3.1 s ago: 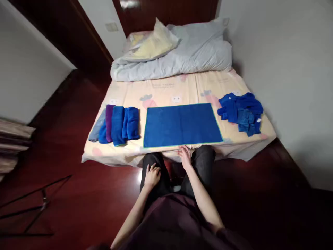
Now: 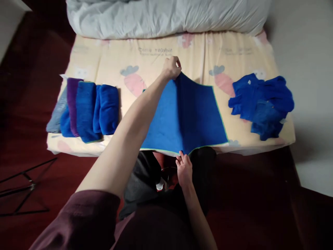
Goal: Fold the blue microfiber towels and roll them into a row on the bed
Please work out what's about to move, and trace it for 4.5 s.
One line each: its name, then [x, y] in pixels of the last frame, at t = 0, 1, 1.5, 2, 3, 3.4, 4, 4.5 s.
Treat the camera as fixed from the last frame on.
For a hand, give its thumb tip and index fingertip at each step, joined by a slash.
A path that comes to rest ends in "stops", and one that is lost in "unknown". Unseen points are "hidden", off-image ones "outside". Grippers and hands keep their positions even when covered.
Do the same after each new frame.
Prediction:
blue microfiber towel with green trim: [181, 117] [187, 135] [157, 209] [151, 167] [166, 119] [166, 119] [166, 122] [166, 126]

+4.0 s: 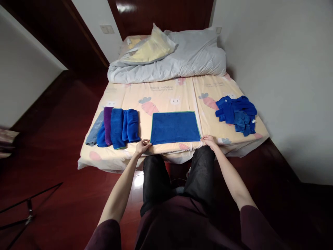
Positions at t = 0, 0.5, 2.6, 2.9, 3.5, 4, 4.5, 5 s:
left hand: [153, 144]/[150, 141] [154, 144]/[150, 143] [152, 114]/[151, 113] [153, 112]/[151, 113] [171, 124]/[170, 118] [154, 150]/[152, 142] [152, 148]/[151, 143] [152, 146]/[153, 142]
right hand: [198, 139]/[203, 139] [198, 138]/[202, 138] [188, 108]/[190, 110] [190, 108]/[191, 110] [177, 122]/[177, 116] [200, 140]/[199, 135] [201, 142]/[199, 137] [201, 140]/[198, 138]

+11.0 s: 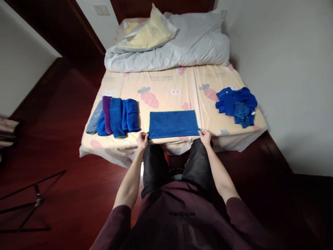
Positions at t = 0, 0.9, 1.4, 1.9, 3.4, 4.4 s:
left hand: [148, 134]/[146, 135] [153, 138]/[156, 136] [152, 139]/[156, 132] [150, 140]/[154, 133] [148, 134]/[146, 134] [146, 134]/[146, 136]
right hand: [198, 130]/[199, 132] [198, 134]/[192, 133] [196, 137]/[192, 131] [199, 135]/[194, 131] [196, 132]/[197, 132] [196, 131]/[197, 132]

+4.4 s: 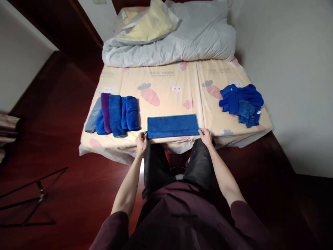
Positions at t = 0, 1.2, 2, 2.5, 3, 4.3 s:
left hand: [146, 133]/[146, 135] [156, 140]/[157, 134] [150, 138]/[156, 131] [148, 136]/[149, 132] [149, 135]/[149, 133] [147, 132]/[145, 132]

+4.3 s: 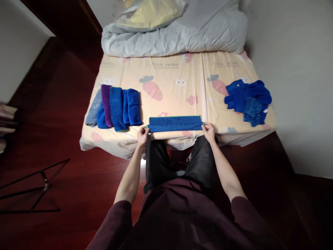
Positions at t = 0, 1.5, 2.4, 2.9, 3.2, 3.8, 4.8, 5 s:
left hand: [150, 128]/[147, 128] [150, 130]/[147, 129] [153, 134]/[152, 127] [151, 130]/[151, 129] [150, 128]/[149, 129] [149, 126]/[148, 127] [149, 125]/[147, 124] [146, 127]/[144, 127]

